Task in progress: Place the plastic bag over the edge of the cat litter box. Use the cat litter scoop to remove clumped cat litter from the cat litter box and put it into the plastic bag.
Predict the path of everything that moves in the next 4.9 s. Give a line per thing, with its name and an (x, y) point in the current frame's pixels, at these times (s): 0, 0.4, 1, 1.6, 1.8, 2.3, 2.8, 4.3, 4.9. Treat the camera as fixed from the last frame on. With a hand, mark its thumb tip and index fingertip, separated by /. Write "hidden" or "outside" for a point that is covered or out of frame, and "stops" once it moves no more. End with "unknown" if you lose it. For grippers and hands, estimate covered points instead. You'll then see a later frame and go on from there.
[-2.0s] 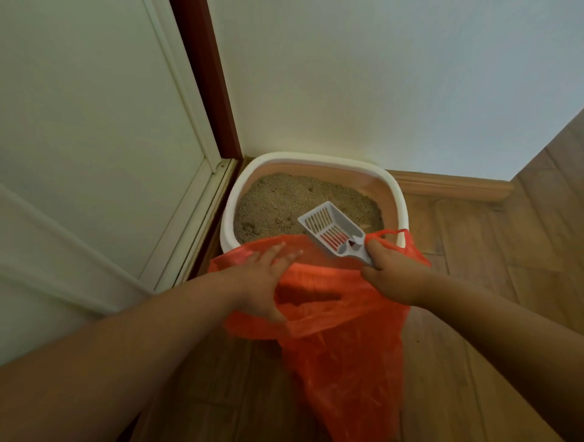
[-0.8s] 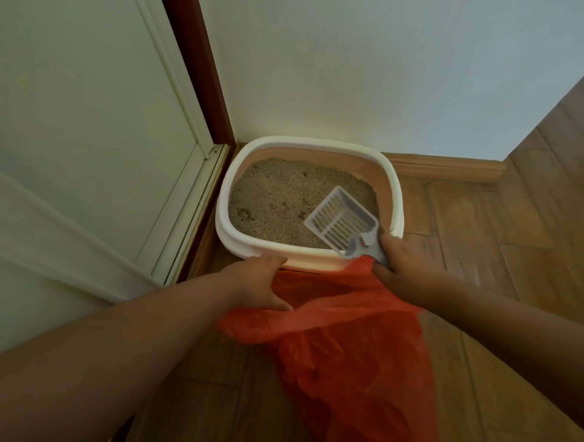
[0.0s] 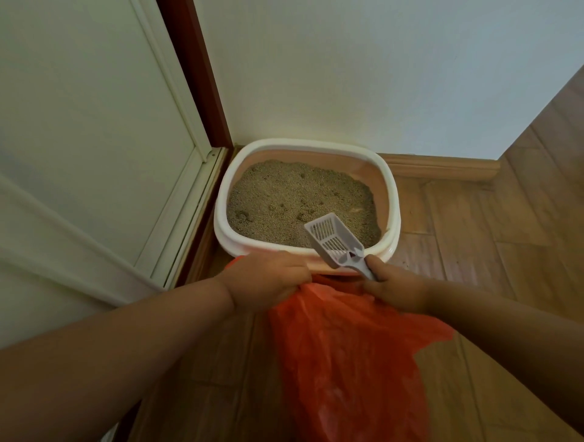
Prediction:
red plastic bag: (347, 355) (331, 359) (342, 356) (345, 363) (340, 359) (339, 314) (340, 318) (338, 298) (327, 292)
gray slotted litter scoop: (339, 245) (342, 254) (344, 264) (335, 206) (336, 203) (356, 202) (341, 193) (338, 219) (306, 217)
left hand: (296, 282)/(303, 282) (292, 324)/(311, 310) (318, 301)/(311, 311) (318, 286)/(306, 308) (271, 323)/(262, 306) (273, 292)/(270, 221) (288, 297)/(293, 234) (244, 273)/(260, 223) (239, 249)/(250, 213)
right hand: (355, 281)/(356, 273) (367, 286)/(362, 279) (364, 292)/(356, 282) (355, 256)/(354, 259) (359, 255)/(350, 259) (373, 240)/(376, 235) (362, 217)/(375, 215) (346, 219)/(362, 219) (321, 222)/(326, 230)

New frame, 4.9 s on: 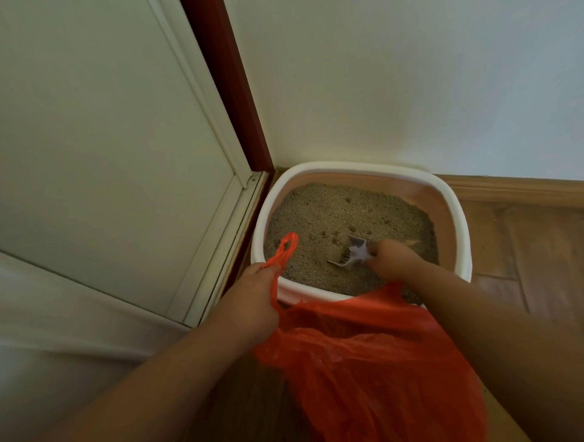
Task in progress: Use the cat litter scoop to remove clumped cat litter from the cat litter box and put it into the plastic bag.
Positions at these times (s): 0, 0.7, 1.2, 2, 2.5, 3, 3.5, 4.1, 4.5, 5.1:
red plastic bag: (374, 365) (355, 357) (381, 368) (386, 379) (389, 381) (380, 382) (378, 384) (376, 380) (377, 376) (372, 366)
gray slotted litter scoop: (350, 252) (314, 234) (356, 231) (359, 232) (358, 233) (345, 259) (338, 304) (366, 233) (399, 244) (387, 246)
left hand: (273, 301)/(286, 257) (266, 304)/(281, 256) (278, 306)/(296, 253) (290, 333)/(300, 251) (288, 337)/(298, 236) (282, 330)/(284, 230) (291, 331)/(286, 226) (299, 333)/(281, 229) (293, 330)/(282, 231) (284, 318)/(278, 230)
right hand: (368, 260)/(374, 269) (327, 248)/(329, 243) (382, 252)/(378, 248) (388, 251)/(383, 250) (391, 251)/(385, 252) (394, 254)/(381, 250) (373, 278)/(359, 278) (397, 226)/(397, 227) (420, 240)/(428, 241) (405, 243)/(419, 253)

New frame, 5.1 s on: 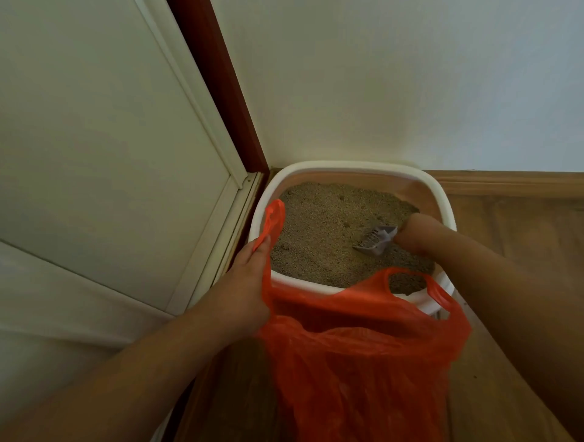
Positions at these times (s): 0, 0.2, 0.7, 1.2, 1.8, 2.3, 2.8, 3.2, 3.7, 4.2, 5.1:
red plastic bag: (360, 351) (360, 346) (348, 340) (342, 334) (345, 336) (356, 348) (357, 354) (358, 357) (359, 362) (353, 368) (353, 364)
gray slotted litter scoop: (378, 240) (367, 236) (350, 220) (348, 208) (342, 193) (346, 192) (334, 213) (342, 213) (338, 213) (323, 246) (320, 282)
left hand: (277, 309)/(269, 225) (273, 300)/(268, 222) (266, 294)/(264, 221) (267, 296)/(266, 218) (266, 293)/(266, 215) (269, 295)/(271, 216) (267, 302)/(268, 217) (272, 305)/(268, 217) (272, 319)/(269, 221) (269, 333)/(261, 221) (261, 327)/(259, 218)
right hand: (395, 236)/(408, 245) (387, 237)/(388, 237) (365, 225)/(366, 221) (360, 220)/(362, 216) (360, 213)/(356, 209) (379, 212)/(370, 205) (375, 225)/(363, 218) (376, 225)/(366, 220) (379, 215)/(373, 217) (374, 226)/(366, 224) (341, 252)/(332, 247)

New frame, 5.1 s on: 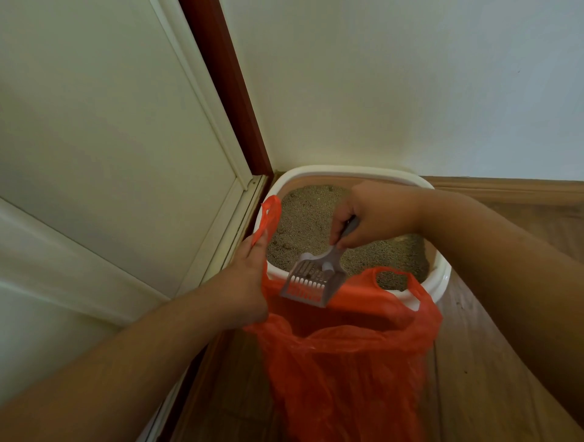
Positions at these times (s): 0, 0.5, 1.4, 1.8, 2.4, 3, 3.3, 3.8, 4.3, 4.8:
red plastic bag: (347, 349) (349, 346) (342, 342) (336, 338) (324, 333) (320, 331) (318, 329) (324, 331) (340, 338) (347, 338)
gray slotted litter scoop: (318, 273) (319, 278) (323, 240) (315, 250) (292, 246) (294, 246) (293, 238) (298, 223) (323, 225) (330, 226)
left hand: (263, 314)/(264, 213) (269, 301)/(263, 206) (265, 304)/(253, 210) (263, 302)/(250, 208) (256, 296)/(244, 212) (254, 290)/(242, 210) (255, 292)/(243, 209) (257, 291)/(244, 208) (272, 293)/(259, 201) (274, 295)/(263, 205)
right hand: (338, 246)/(330, 242) (336, 251)/(328, 249) (347, 236)/(347, 240) (336, 252)/(337, 254) (311, 248)/(309, 246) (317, 252)/(319, 259) (312, 246)/(310, 250) (326, 238)/(318, 241) (358, 237)/(355, 245) (365, 236)/(364, 247)

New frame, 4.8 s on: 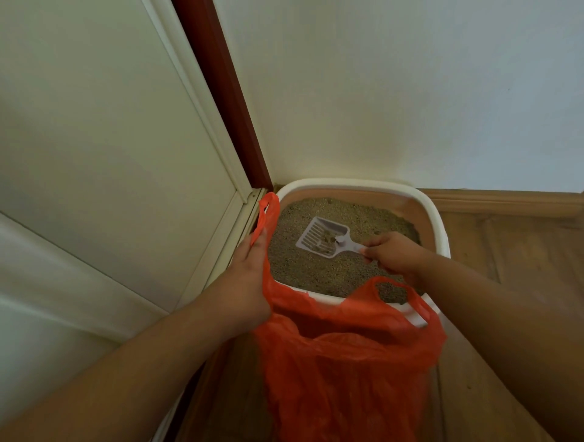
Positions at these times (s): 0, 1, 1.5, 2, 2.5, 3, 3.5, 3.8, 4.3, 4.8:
red plastic bag: (347, 354) (347, 357) (343, 364) (342, 360) (341, 361) (338, 358) (336, 348) stops
gray slotted litter scoop: (328, 239) (331, 231) (320, 277) (316, 296) (318, 302) (314, 298) (326, 295) (313, 289) (314, 282) (320, 292)
left hand: (274, 309)/(263, 220) (271, 314)/(258, 219) (272, 330)/(260, 220) (263, 320)/(260, 221) (274, 320)/(260, 218) (266, 294)/(277, 234) (254, 245)/(257, 236) (265, 273)/(260, 250) (264, 309)/(269, 233) (264, 303)/(261, 233)
right hand: (364, 249)/(363, 259) (369, 244)/(366, 251) (365, 257)/(354, 256) (340, 267)/(327, 266) (338, 274)/(331, 272) (334, 271)/(330, 270) (333, 279)/(348, 275) (330, 269)/(339, 270) (335, 255)/(335, 258) (337, 262)/(332, 268)

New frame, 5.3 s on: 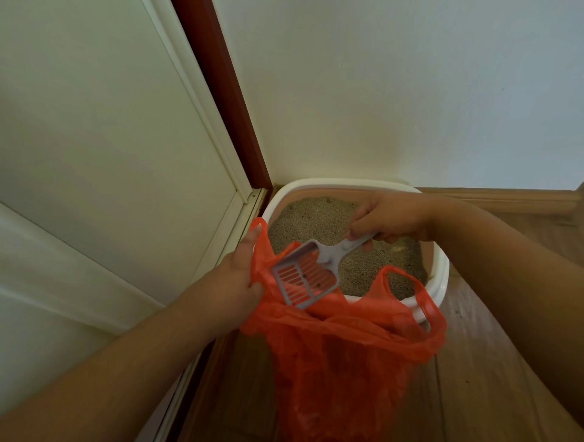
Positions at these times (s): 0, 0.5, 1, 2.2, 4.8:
red plastic bag: (339, 341) (341, 340) (342, 341) (338, 341) (321, 312)
gray slotted litter scoop: (312, 271) (315, 262) (301, 266) (352, 227) (330, 208)
left hand: (261, 275)/(260, 217) (248, 278)/(277, 253) (264, 295)/(300, 256) (269, 292)/(266, 231) (251, 272)/(253, 216)
right hand: (351, 237)/(356, 246) (356, 241)/(359, 241) (323, 239)/(329, 237) (376, 220)/(372, 222) (339, 223)/(334, 218)

